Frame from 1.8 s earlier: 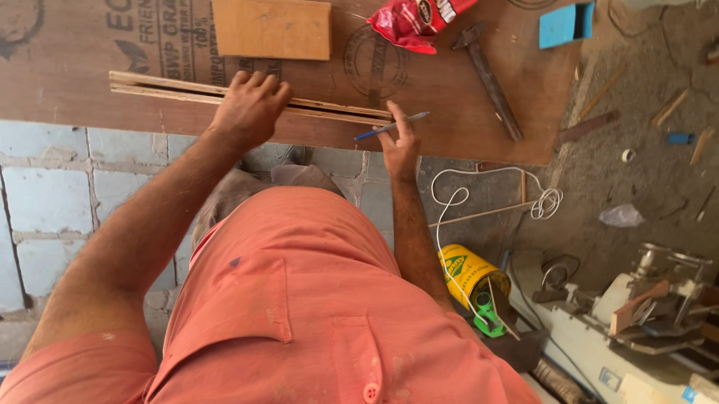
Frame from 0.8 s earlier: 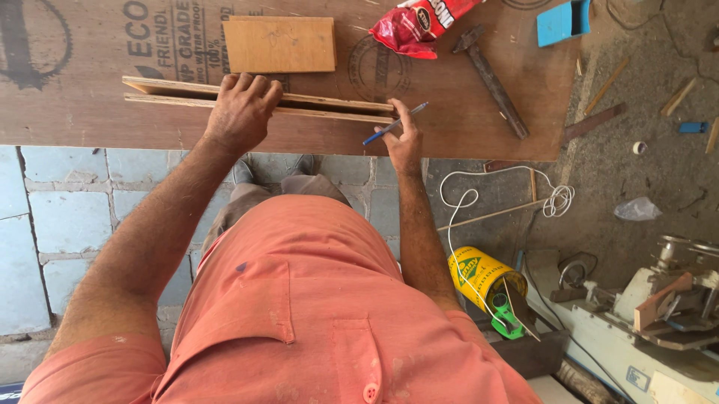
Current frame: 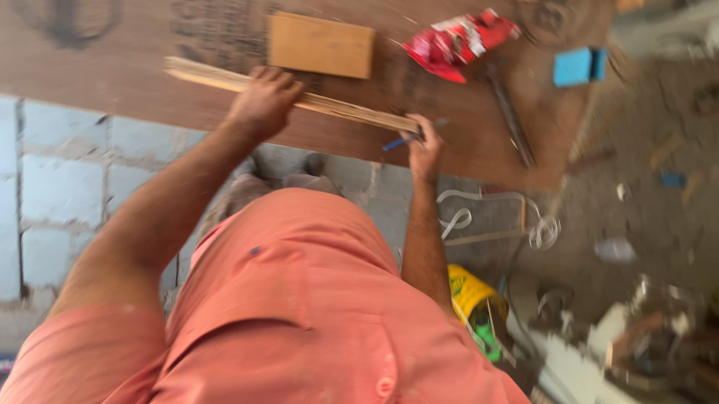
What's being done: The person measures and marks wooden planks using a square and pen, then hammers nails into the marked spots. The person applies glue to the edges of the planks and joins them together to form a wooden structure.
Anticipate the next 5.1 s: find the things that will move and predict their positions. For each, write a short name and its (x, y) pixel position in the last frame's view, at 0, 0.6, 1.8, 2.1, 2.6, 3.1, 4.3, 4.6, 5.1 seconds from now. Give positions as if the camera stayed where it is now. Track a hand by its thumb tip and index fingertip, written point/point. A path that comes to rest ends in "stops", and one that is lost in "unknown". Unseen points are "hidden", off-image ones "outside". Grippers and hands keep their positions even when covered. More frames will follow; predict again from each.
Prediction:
long plywood plank: (292, 100) (309, 107) (342, 31) (321, 73) (344, 94) stops
long plywood plank: (293, 93) (305, 96) (342, 14) hidden hidden hidden hidden hidden hidden
blue pen: (411, 137) (420, 142) (443, 106) (406, 120) (429, 100) (481, 140) stops
left hand: (284, 104)/(296, 91) (305, 108)/(304, 96) (325, 38)/(338, 20) (277, 63)/(295, 40) (356, 68)/(378, 53) (450, 158)/(453, 159) (552, 276)/(552, 273) (548, 304)/(552, 295) (549, 285)/(551, 278)
right hand: (403, 131)/(411, 116) (410, 136)/(422, 121) (438, 101)/(447, 90) (405, 113)/(413, 106) (413, 111)/(427, 92) (433, 187)/(444, 169) (617, 309)/(623, 311) (614, 285)/(618, 284) (632, 278)/(636, 277)

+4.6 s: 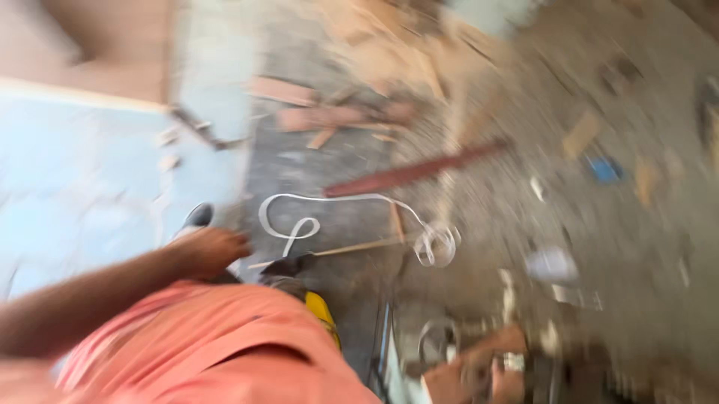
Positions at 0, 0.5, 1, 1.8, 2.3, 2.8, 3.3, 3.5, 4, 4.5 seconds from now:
blue pen: outside outside outside outside outside outside outside outside (52, 55) outside
metal try square: hidden hidden (196, 107) (117, 4) outside outside outside outside (115, 53) outside
left hand: (226, 261)/(246, 252) (229, 230)/(240, 223) (28, 101)/(35, 97) outside outside outside outside outside outside outside
right hand: (440, 280)/(452, 280) (443, 259)/(453, 260) (179, 143)/(195, 131) (109, 51)/(117, 39) (111, 16)/outside (162, 33)/(166, 16) (158, 38)/(156, 21) (124, 42)/(121, 17) (101, 78)/(130, 92) (13, 21)/(44, 31)

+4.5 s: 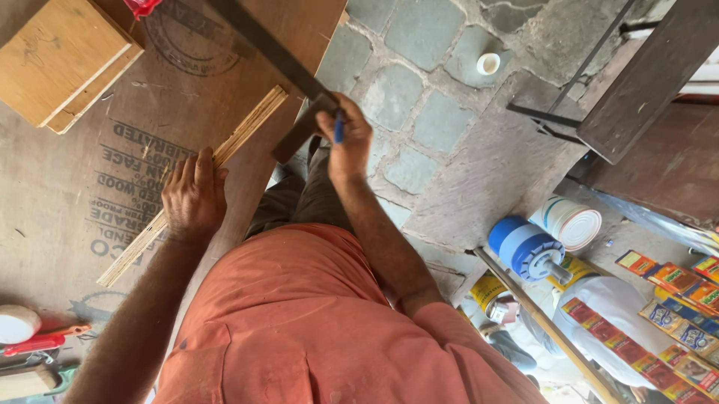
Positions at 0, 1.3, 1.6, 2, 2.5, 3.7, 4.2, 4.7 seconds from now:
long plywood plank: (193, 187) (184, 210) (188, 177) (189, 154) (181, 138) (144, 205) (155, 181) (141, 155)
long plywood plank: (189, 183) (182, 203) (190, 163) (190, 136) (181, 118) (143, 179) (140, 156) (130, 137)
blue pen: (338, 123) (326, 123) (74, 137) outside (19, 241) (53, 244) outside outside
metal try square: (290, 73) (277, 62) (157, 92) (114, 227) (131, 228) (145, 234) (50, 102) outside
left hand: (226, 168)/(209, 148) (222, 182)/(219, 160) (233, 148)/(230, 139) (237, 118)/(236, 114) (232, 107)/(224, 98) (195, 196)/(178, 183) (191, 186)/(136, 150) (154, 164)/(129, 134)
right hand: (318, 114)/(328, 94) (327, 104)/(329, 87) (195, 40)/(170, 12) (68, 182)/(53, 173) (85, 191)/(72, 186) (112, 196)/(101, 189) (25, 33)/outside outside

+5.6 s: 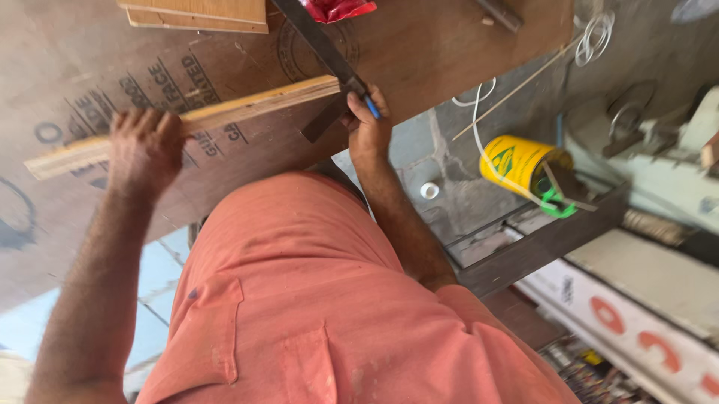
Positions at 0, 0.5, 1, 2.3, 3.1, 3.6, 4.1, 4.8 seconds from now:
long plywood plank: (185, 129) (226, 112) (222, 113) (213, 118) (182, 117) (166, 128) (166, 137) (184, 119)
long plywood plank: (184, 121) (225, 104) (222, 106) (212, 110) (180, 110) (163, 122) (163, 130) (180, 109)
blue pen: (371, 105) (384, 124) (382, 108) (387, 113) (397, 70) (395, 66) (344, 24) (84, 80)
metal try square: (324, 50) (364, 75) (362, 61) (356, 52) (334, 26) (323, 31) (302, 52) (122, 156)
left hand: (188, 127)/(173, 131) (229, 124)/(222, 95) (231, 119)/(220, 102) (235, 120)/(226, 103) (197, 122)/(198, 94) (193, 131)/(193, 103) (205, 140)/(192, 113) (229, 120)/(239, 98)
right hand: (353, 95)/(358, 83) (366, 106)/(369, 96) (364, 103)/(375, 86) (365, 104)/(375, 84) (375, 74)/(379, 49) (369, 66)/(374, 47) (328, 19)/(323, 2) (78, 101)/(71, 98)

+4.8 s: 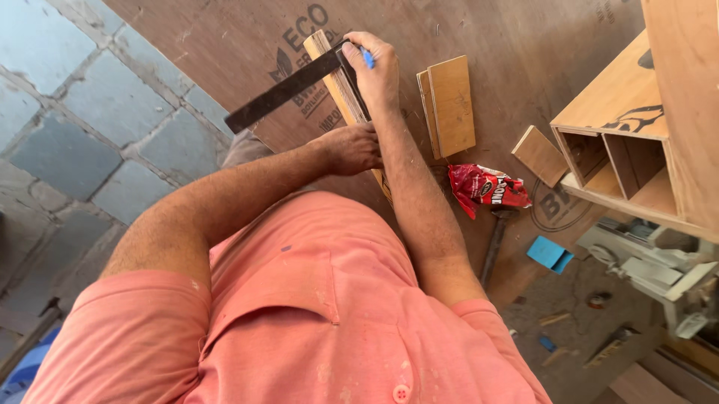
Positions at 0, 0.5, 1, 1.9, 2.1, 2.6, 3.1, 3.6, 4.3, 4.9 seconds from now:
long plywood plank: (353, 126) (359, 128) (356, 128) (358, 131) (357, 131) (360, 131) (359, 133) (363, 139) (366, 138) (361, 141)
blue pen: (365, 55) (366, 76) (356, 60) (356, 68) (356, 68) (357, 68) (354, 70) (426, 77) (383, 96) (351, 33)
metal try square: (301, 81) (307, 84) (295, 75) (297, 80) (298, 80) (326, 63) (321, 65) (331, 62) (334, 60) (333, 68)
left hand: (372, 164)/(389, 165) (375, 163)/(387, 161) (375, 164)/(392, 164) (387, 162)/(391, 163) (385, 164)/(390, 162) (321, 96)/(317, 89) (327, 66)/(325, 76) (325, 66)/(321, 77) (327, 70)/(323, 78) (328, 74)/(323, 83)
right hand: (346, 49)/(344, 41) (341, 76)/(370, 51) (335, 61)/(355, 41) (328, 81)/(362, 39) (330, 83)/(363, 42) (331, 83)/(362, 43) (330, 87)/(357, 42) (412, 71)/(416, 50) (360, 102)/(358, 88) (346, 27)/(339, 40)

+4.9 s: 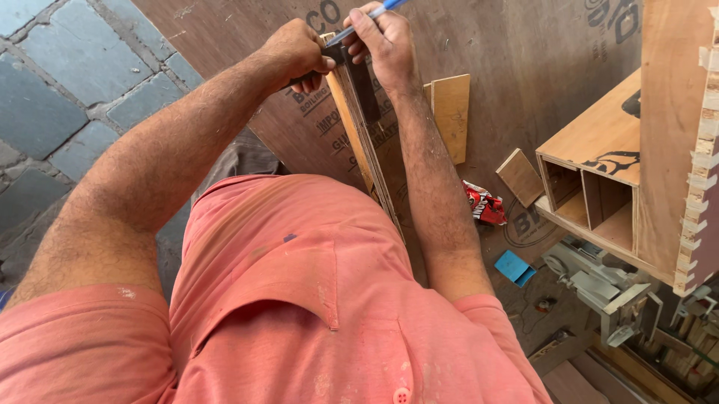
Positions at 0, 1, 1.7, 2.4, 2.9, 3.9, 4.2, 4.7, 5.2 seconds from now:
long plywood plank: (358, 137) (359, 137) (360, 145) (358, 122) (348, 113) (353, 109) (348, 108) (345, 89) hidden
long plywood plank: (366, 135) (368, 134) (379, 146) (433, 149) (498, 162) (498, 162) (498, 162) (484, 140) (484, 124)
blue pen: (364, 20) (361, 20) (375, 50) (495, 155) (447, 167) (398, 133) (393, 148) (421, 150) (378, 155)
metal try square: (339, 56) (342, 53) (339, 61) (486, 127) (540, 166) stops
left hand: (332, 61)/(325, 69) (332, 60)/(326, 68) (326, 55)/(305, 32) (366, 90)/(331, 70) (334, 84)/(325, 70) (338, 89)/(328, 78) (332, 85)/(322, 74) (337, 39)/(343, 28) unknown
right hand: (360, 13)/(349, 25) (366, 12)/(358, 24) (359, 41)/(351, 36) (497, 139)/(496, 133) (445, 157)/(453, 144) (392, 130)/(387, 122) (386, 144)/(380, 139) (393, 154)/(434, 135) (346, 141)/(398, 144)

